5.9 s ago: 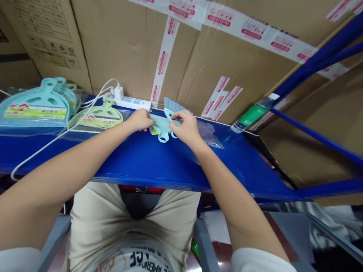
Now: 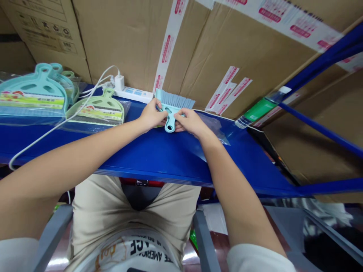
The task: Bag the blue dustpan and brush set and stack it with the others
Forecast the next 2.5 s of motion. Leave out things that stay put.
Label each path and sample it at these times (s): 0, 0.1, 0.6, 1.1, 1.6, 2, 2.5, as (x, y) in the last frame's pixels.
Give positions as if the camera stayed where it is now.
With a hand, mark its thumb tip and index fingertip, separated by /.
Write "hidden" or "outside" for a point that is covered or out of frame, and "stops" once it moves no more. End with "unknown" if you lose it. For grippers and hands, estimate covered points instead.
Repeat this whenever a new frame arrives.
small blue dustpan and brush set: (172, 108) (174, 103) (178, 91) (185, 86) (186, 87) (181, 93) (166, 94)
left hand: (166, 116)/(162, 106) (166, 114)/(162, 104) (170, 111)/(163, 104) (172, 107)/(164, 99) (174, 112)/(172, 105) (153, 68)/(156, 86) (158, 88)/(155, 90)
right hand: (171, 117)/(176, 117) (171, 114)/(176, 115) (166, 106)/(171, 111) (172, 97)/(171, 108) (172, 103)/(176, 104) (185, 109)/(186, 107) (189, 97)/(189, 101)

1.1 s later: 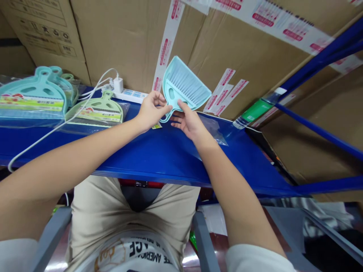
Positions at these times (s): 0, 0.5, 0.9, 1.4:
small blue dustpan and brush set: (183, 88) (183, 88) (179, 94) (164, 95)
left hand: (169, 108)/(161, 101) (172, 113)/(170, 106) (151, 70)/(154, 88) (156, 90)/(153, 91)
right hand: (170, 99)/(169, 109) (170, 105)/(174, 105) (183, 110)/(184, 108) (186, 98)/(186, 102)

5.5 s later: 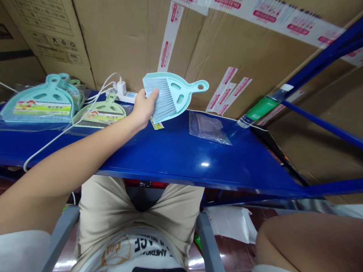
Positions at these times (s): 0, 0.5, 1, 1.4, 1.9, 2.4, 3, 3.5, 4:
small blue dustpan and brush set: (171, 95) (171, 96) (169, 96) (165, 99) (168, 106) (168, 108) (168, 106) (168, 110) (166, 104)
clear plastic bag: (208, 128) (208, 128) (208, 128) (201, 126) (200, 127) (198, 125) (190, 111) (185, 121) (183, 109)
left hand: (160, 87)/(154, 91) (160, 90)/(155, 92) (158, 90)/(153, 92) (156, 94)/(152, 94) (159, 99)/(154, 98) (160, 102)/(156, 100) (160, 102)/(155, 97) (159, 103)/(157, 101) (155, 97)/(152, 96)

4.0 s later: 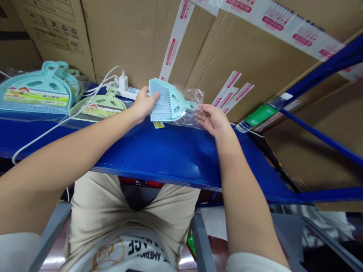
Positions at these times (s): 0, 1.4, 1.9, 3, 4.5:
small blue dustpan and brush set: (169, 103) (177, 107) (176, 106) (171, 115) (184, 107)
clear plastic bag: (186, 109) (184, 112) (183, 111) (174, 118) (181, 108)
left hand: (158, 95)/(155, 93) (157, 109)/(162, 100) (162, 110)/(164, 105) (156, 96)/(158, 97) (163, 115)/(160, 114)
right hand: (197, 110)/(198, 106) (198, 112)/(202, 110) (197, 112)/(199, 109) (194, 113)/(196, 110) (205, 113)/(209, 109)

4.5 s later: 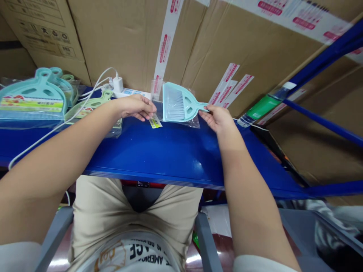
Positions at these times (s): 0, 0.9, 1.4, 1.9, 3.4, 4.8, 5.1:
small blue dustpan and brush set: (181, 104) (187, 120) (186, 124) hidden (177, 123) (175, 130) (175, 130)
clear plastic bag: (177, 106) (184, 122) (184, 125) hidden (175, 126) (176, 129) (175, 131)
yellow-green label card: (154, 121) (155, 121) (155, 119) (155, 119) (157, 117) (158, 131) (158, 132)
left hand: (158, 114)/(155, 113) (158, 122)/(153, 109) (156, 125)/(155, 109) (153, 123)/(159, 107) (150, 120)/(160, 107) (164, 127)/(167, 120) (164, 127)/(167, 121)
right hand: (203, 110)/(207, 105) (207, 116)/(210, 111) (206, 118)/(208, 112) unknown

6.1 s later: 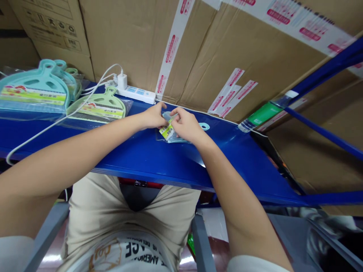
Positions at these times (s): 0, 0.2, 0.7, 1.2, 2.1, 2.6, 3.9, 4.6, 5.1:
small blue dustpan and brush set: (180, 134) (180, 134) (180, 134) (184, 128) stops
yellow-green label card: (168, 130) (168, 126) (176, 127) (176, 123) (179, 128) stops
left hand: (167, 126)/(167, 109) (169, 121)/(165, 107) (171, 125)/(169, 113) (170, 119)/(166, 109) (170, 126)/(176, 111) (168, 127)/(176, 114) (163, 128)/(171, 125) (177, 134)/(181, 128) (174, 133)/(177, 127)
right hand: (172, 123)/(166, 118) (172, 123)/(166, 118) (201, 114)/(198, 113) (203, 115)/(201, 115) (199, 120)/(199, 123) (199, 121)/(199, 123) (198, 122)/(198, 124) (200, 125)/(200, 124) (202, 128)/(202, 127)

